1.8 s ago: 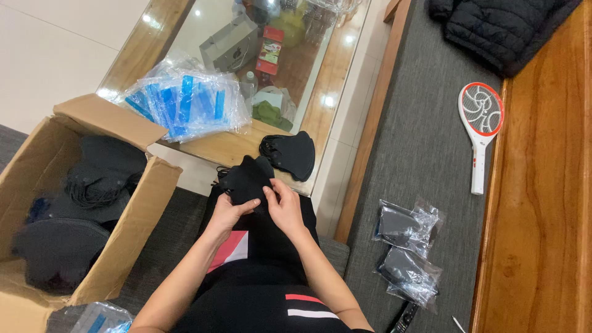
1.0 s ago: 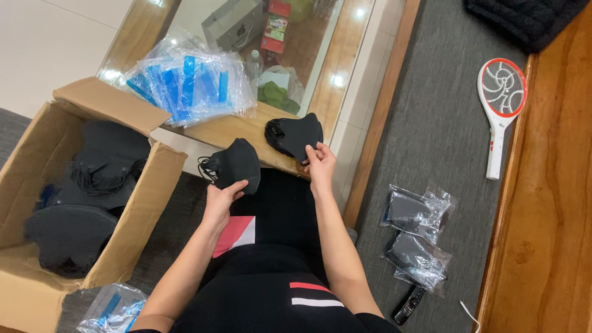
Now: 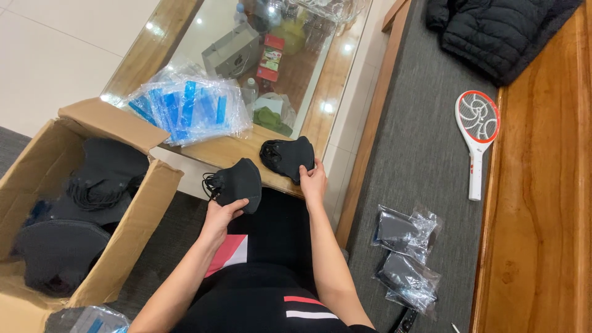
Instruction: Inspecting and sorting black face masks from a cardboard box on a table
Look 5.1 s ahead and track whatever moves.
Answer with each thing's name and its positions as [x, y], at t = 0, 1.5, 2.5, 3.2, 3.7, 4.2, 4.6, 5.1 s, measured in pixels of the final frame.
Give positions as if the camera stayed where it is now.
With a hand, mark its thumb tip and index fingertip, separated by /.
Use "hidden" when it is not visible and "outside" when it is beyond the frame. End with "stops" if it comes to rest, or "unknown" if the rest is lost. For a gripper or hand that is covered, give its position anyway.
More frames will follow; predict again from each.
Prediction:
small bunch of black face masks: [237, 185] [255, 203] [235, 187] [233, 185] [236, 184] [249, 187] [256, 192] [255, 201]
black face mask: hidden [257, 200] [249, 176] [291, 155] stops
black face mask: hidden hidden hidden hidden hidden [250, 188] [257, 193] [257, 200]
left hand: [251, 199]/[241, 191] [266, 211]/[261, 204] [251, 197]/[240, 192] [246, 197]/[234, 192] [249, 198]/[238, 192] [258, 200]/[250, 194] [263, 205]/[258, 200] [265, 210]/[259, 207]
right hand: [303, 166]/[316, 161] [273, 185]/[273, 181] [278, 178]/[279, 172] [302, 169]/[308, 164] [303, 170]/[310, 161] [283, 171]/[289, 162] [268, 187]/[274, 165] [271, 182]/[270, 178]

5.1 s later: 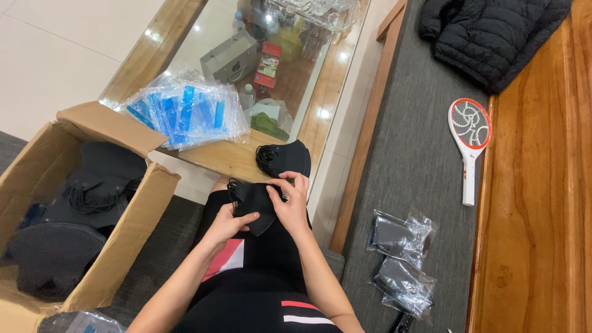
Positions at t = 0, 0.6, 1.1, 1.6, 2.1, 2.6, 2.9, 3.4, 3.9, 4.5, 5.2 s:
small bunch of black face masks: [253, 205] [240, 191] [243, 189] [219, 185] [226, 186] [230, 186] [232, 188] [248, 193] [254, 201] [243, 194] [232, 191]
black face mask: [254, 203] [241, 189] [246, 184] [288, 155] [288, 159] stops
left hand: [262, 214]/[256, 211] [253, 200]/[246, 198] [257, 205]/[249, 198] [233, 198]/[220, 192] [240, 199]/[227, 192] [243, 200]/[229, 190] [245, 203]/[233, 192] [257, 206]/[250, 194] [261, 212]/[256, 205] [254, 204]/[248, 197] [248, 204]/[239, 198]
right hand: [269, 186]/[268, 182] [257, 196]/[259, 190] [266, 192]/[263, 187] [293, 171]/[297, 168] [301, 173]/[308, 166] [297, 172]/[304, 162] [297, 172]/[305, 161] [264, 186]/[272, 169] [269, 186]/[267, 172] [260, 194]/[262, 187] [267, 182]/[267, 176]

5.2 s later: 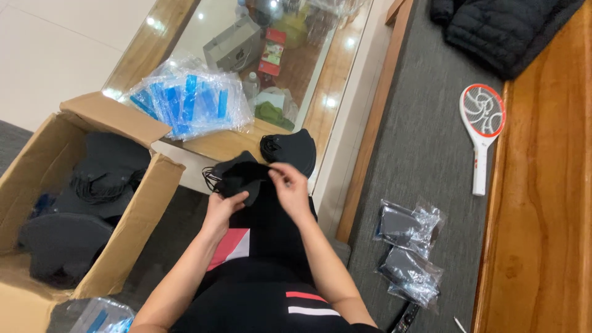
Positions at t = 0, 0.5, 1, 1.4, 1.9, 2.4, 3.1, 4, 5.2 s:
small bunch of black face masks: [235, 180] [225, 176] [229, 176] [237, 177] [255, 180] [257, 186] [256, 198] [237, 178] [221, 172]
black face mask: [246, 172] [292, 147] [291, 148] [290, 149] [293, 149] [293, 149] [293, 149] [293, 149] hidden
black face mask: hidden hidden hidden hidden [256, 180] [257, 186] [258, 193] [236, 177] [287, 144]
left hand: [251, 193]/[243, 186] [242, 190]/[226, 185] [246, 190]/[234, 187] [252, 192]/[236, 181] [266, 196]/[259, 184] [268, 201]/[264, 193] [268, 209]/[264, 203] [255, 189]/[247, 186] [236, 184]/[220, 190]
right hand: [270, 170]/[269, 164] [303, 160]/[307, 155] [305, 162]/[312, 151] [303, 161]/[309, 150] [274, 172]/[283, 154] [275, 179]/[277, 159] [271, 176]/[270, 172] [258, 188]/[258, 183] [295, 161]/[294, 159]

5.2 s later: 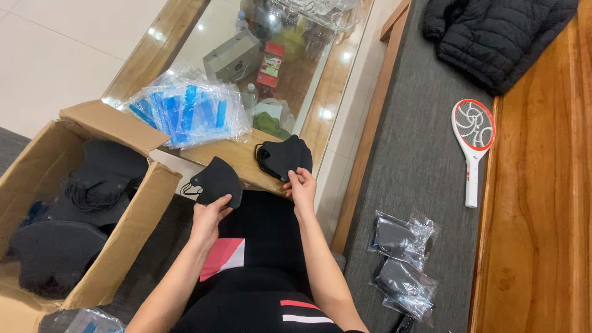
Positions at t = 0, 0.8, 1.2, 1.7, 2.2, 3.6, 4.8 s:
small bunch of black face masks: [217, 182] [222, 184] [226, 185] [239, 188] [255, 201] [236, 189] [222, 185]
black face mask: hidden hidden hidden [240, 188] [256, 200] [238, 193] [282, 159]
left hand: [232, 195]/[216, 201] [238, 197]/[216, 201] [241, 199]/[228, 199] [250, 202]/[240, 196] [261, 209]/[256, 200] [254, 206]/[247, 198] [238, 200]/[226, 194]
right hand: [291, 173]/[290, 170] [300, 175]/[304, 173] [295, 174]/[303, 163] [292, 171]/[300, 161] [263, 192]/[266, 170] [257, 194]/[253, 189] [293, 168]/[297, 162]

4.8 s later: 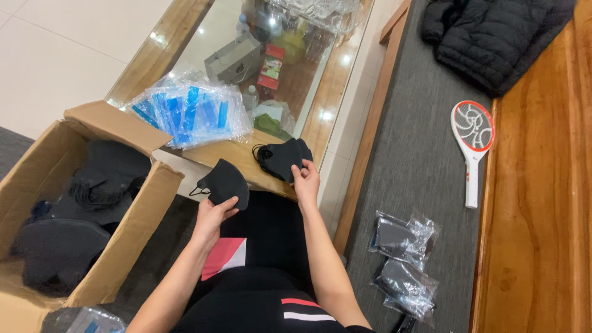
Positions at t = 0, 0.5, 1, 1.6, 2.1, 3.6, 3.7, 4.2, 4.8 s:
small bunch of black face masks: [224, 184] [224, 187] [227, 186] [235, 185] [245, 186] [286, 156] [286, 157] [287, 159] hidden
left hand: [240, 199]/[228, 193] [238, 201]/[228, 195] [241, 200]/[230, 195] [249, 199]/[239, 193] [255, 202]/[250, 204] [246, 209]/[249, 200] stops
right hand: [294, 167]/[299, 162] [302, 165]/[309, 160] [295, 166]/[310, 150] [288, 169]/[297, 152] [265, 184]/[262, 181] [298, 162]/[299, 162] [299, 163]/[301, 163] [301, 164]/[304, 163] [293, 168]/[317, 161]

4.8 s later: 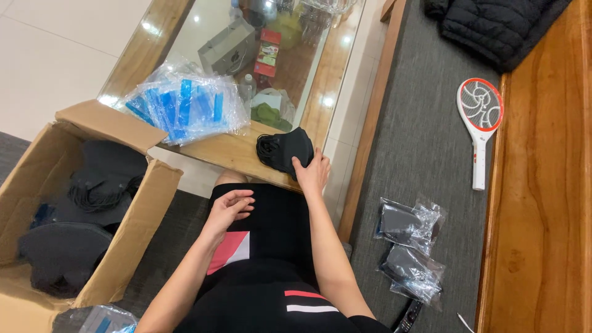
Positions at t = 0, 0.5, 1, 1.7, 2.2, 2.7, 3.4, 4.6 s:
stack of black face masks: [286, 151] [281, 154] [278, 156] [281, 157] [281, 159] [280, 158] [284, 157] [268, 175]
left hand: [249, 200]/[252, 193] [266, 174]/[264, 160] [280, 169]/[286, 141] [273, 169]/[289, 142] [267, 169]/[289, 142] [270, 168]/[292, 142] [277, 160]/[243, 136] [259, 155]/[269, 157]
right hand: [293, 158]/[318, 150] [286, 161]/[305, 151] [285, 170]/[292, 154] [288, 169]/[297, 145] [290, 170]/[296, 151] [291, 169]/[297, 152] [286, 169]/[295, 159] [273, 182]/[277, 160]

